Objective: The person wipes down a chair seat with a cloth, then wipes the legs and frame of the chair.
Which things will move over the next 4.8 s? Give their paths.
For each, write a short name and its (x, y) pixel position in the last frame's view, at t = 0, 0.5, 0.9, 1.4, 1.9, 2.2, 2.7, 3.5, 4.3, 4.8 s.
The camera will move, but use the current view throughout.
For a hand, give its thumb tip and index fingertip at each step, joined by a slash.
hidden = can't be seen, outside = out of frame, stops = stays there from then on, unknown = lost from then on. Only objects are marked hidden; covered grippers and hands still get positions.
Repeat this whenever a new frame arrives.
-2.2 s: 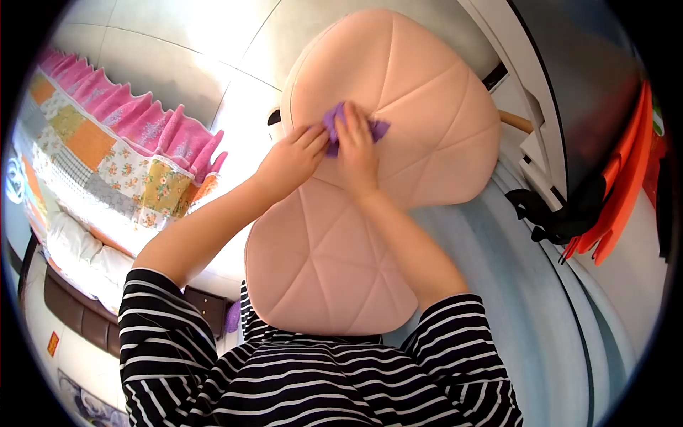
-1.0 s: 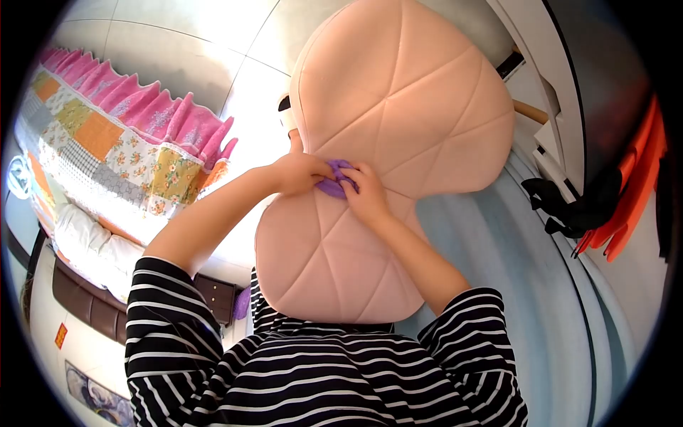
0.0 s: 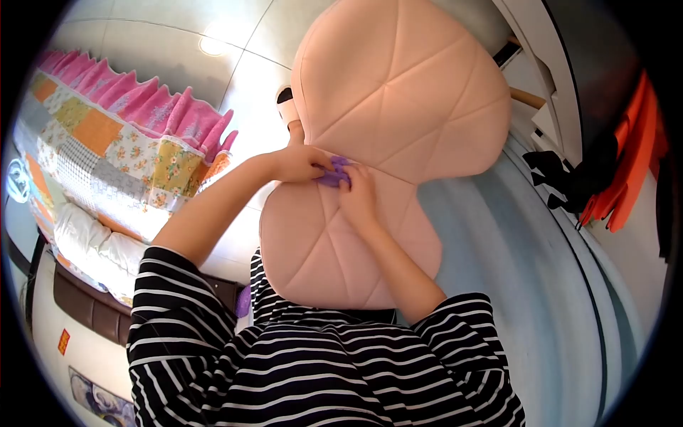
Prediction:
purple cloth: (335, 172) (305, 204) (327, 151) (320, 210) (316, 204) (239, 235) (226, 301) (266, 153) (304, 99) (294, 104)
left hand: (322, 173)/(329, 173) (294, 187)/(305, 191) (305, 153)/(323, 145) (315, 194)/(317, 200) (258, 202)/(285, 171) (181, 203)/(204, 169) (182, 255)/(209, 235) (244, 139)/(244, 132) (282, 85)/(285, 79) (275, 93)/(278, 90)
right hand: (342, 180)/(344, 168) (330, 191)/(316, 193) (341, 153)/(340, 145) (336, 210)/(324, 213) (350, 198)/(317, 183) (297, 286)/(277, 242) (242, 357)/(221, 304) (282, 182)/(286, 167) (328, 119)/(331, 114) (316, 121)/(319, 113)

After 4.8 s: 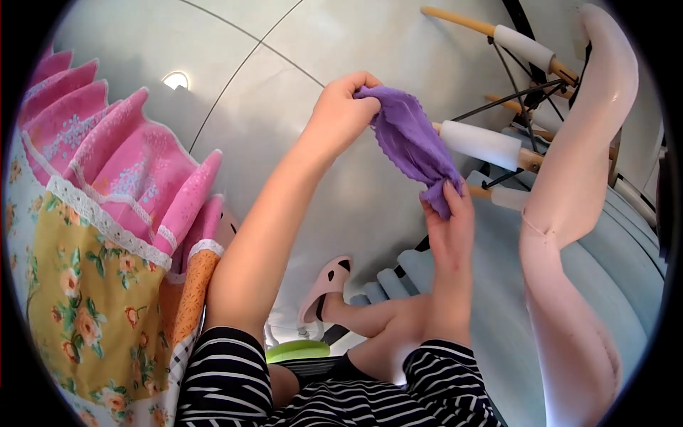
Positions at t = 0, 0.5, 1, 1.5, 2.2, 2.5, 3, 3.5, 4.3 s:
purple cloth: (412, 142) (375, 162) (405, 249) (385, 263) (413, 180) (429, 136) (362, 116) (410, 120) (431, 129)
left hand: (378, 107)/(384, 102) (339, 144)/(345, 136) (379, 227)/(386, 218) (323, 241)/(340, 229) (379, 166)/(379, 147) (416, 143)/(425, 124) (358, 129)/(362, 111) (432, 142)/(440, 125) (430, 140)/(445, 128)
right hand: (448, 182)/(444, 167) (413, 180)/(409, 169) (431, 267)/(432, 254) (438, 280)/(434, 268) (462, 197)/(449, 183) (449, 155)/(439, 138) (370, 131)/(365, 117) (438, 149)/(423, 126) (440, 152)/(432, 131)

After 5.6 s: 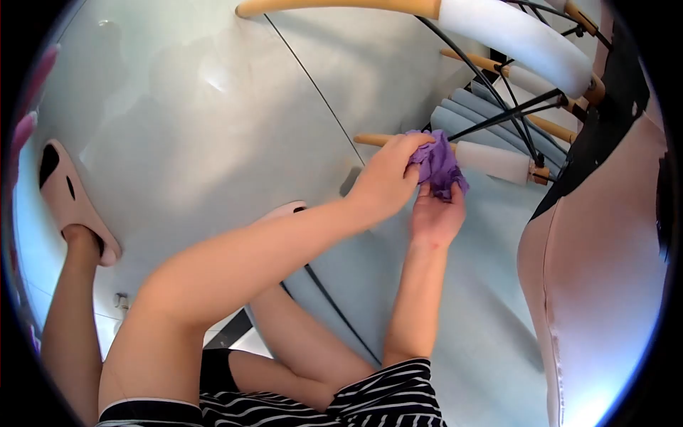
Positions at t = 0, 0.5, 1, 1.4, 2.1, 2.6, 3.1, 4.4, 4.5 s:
purple cloth: (437, 163) (439, 150) (381, 141) (359, 143) (380, 141) (453, 149) (421, 18) (533, 86) (522, 65)
left hand: (413, 168)/(429, 139) (424, 166)/(439, 130) (376, 155)/(382, 128) (354, 146)/(359, 129) (375, 149)/(380, 129) (429, 176)/(460, 137) outside (508, 72)/(504, 56) (500, 58)/(499, 47)
right hand: (456, 183)/(451, 167) (456, 167)/(450, 146) (393, 151)/(387, 133) (368, 153)/(364, 139) (384, 148)/(390, 136) (468, 183)/(452, 150) (475, 27)/(449, 5) (573, 107)/(551, 76) (572, 74)/(557, 60)

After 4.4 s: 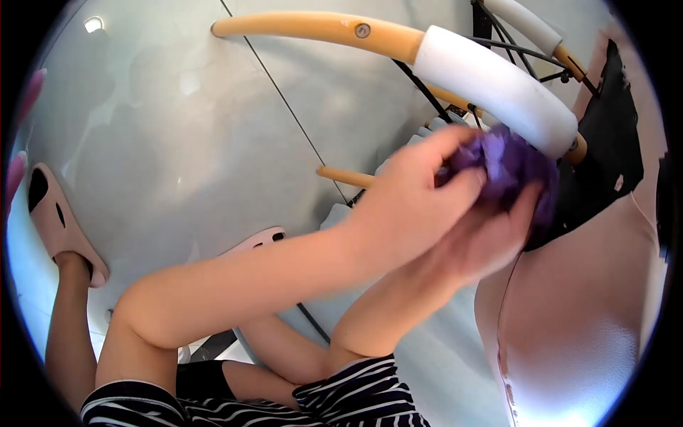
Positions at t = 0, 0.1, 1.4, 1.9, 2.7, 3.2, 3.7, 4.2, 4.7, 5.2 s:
purple cloth: (504, 171) (498, 153) (453, 164) (474, 208) (472, 163) (449, 176) (402, 192) (461, 190) (472, 198) (410, 195)
left hand: (480, 173)/(483, 144) (476, 160)/(480, 134) (407, 180)/(416, 163) (455, 223)/(484, 199) (467, 218)/(485, 204) (504, 223)/(513, 212) (388, 188)/(403, 166) (449, 176)/(450, 164) (467, 175)/(456, 169) (406, 182)/(415, 170)
right hand: (540, 188)/(527, 152) (546, 161)/(536, 139) (470, 167)/(487, 148) (481, 244)/(473, 213) (472, 222)/(472, 198) (468, 232)/(465, 206) (420, 216)/(421, 193) (461, 224)/(452, 199) (459, 239)/(451, 210) (403, 217)/(397, 201)

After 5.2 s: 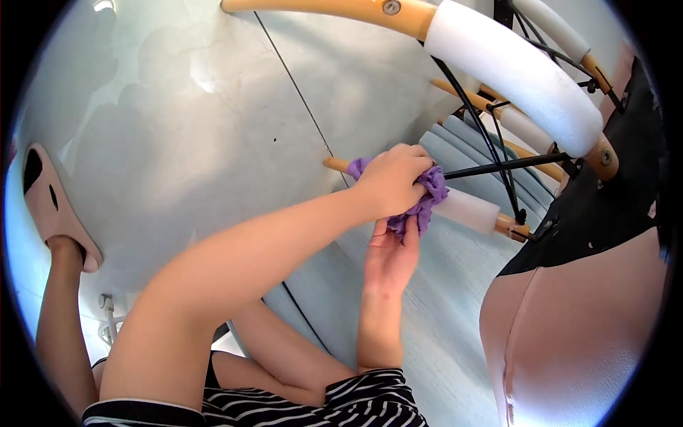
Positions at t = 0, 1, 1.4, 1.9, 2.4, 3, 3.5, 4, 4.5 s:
purple cloth: (424, 194) (473, 179) (396, 198) (477, 202) (420, 196) (451, 202) (407, 211) (385, 277) (390, 293)
left hand: (420, 181)/(430, 168) (452, 208)/(488, 185) (389, 185)/(401, 163) (474, 185)/(475, 170) (412, 179)/(429, 166) (440, 185)/(452, 170) (403, 184)/(405, 154) (357, 363)/(484, 334) (350, 333)/(423, 279)
right hand: (414, 217)/(409, 199) (485, 217)/(481, 178) (424, 227)/(421, 205) (477, 239)/(471, 210) (431, 221)/(427, 199) (461, 230)/(457, 205) (439, 243)/(430, 221) (485, 307)/(426, 244) (451, 343)/(459, 235)

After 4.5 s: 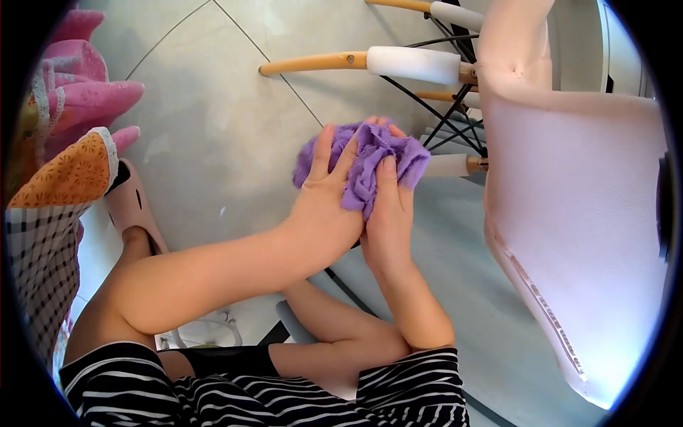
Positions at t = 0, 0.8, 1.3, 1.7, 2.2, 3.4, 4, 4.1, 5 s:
purple cloth: (368, 160) (375, 156) (427, 147) (422, 139) (437, 167) (400, 163) (472, 110) stops
pink padded chair with wooden legs: (523, 139) (523, 139) (520, 120) (514, 124) (514, 118) (529, 135) stops
left hand: (365, 207)/(388, 161) (337, 195)/(361, 158) (397, 87)/(394, 44) (384, 93)/(381, 61) (369, 146)/(364, 112) (369, 162)/(370, 125) (464, 109)/(460, 95) (460, 99)/(457, 89) (465, 98)/(467, 93)
right hand: (390, 157)/(384, 128) (374, 150)/(366, 139) (468, 143)/(450, 121) (457, 132)/(441, 115) (458, 146)/(447, 132) (442, 176)/(415, 156) (462, 145)/(467, 129) (453, 131)/(466, 119) (446, 151)/(465, 133)

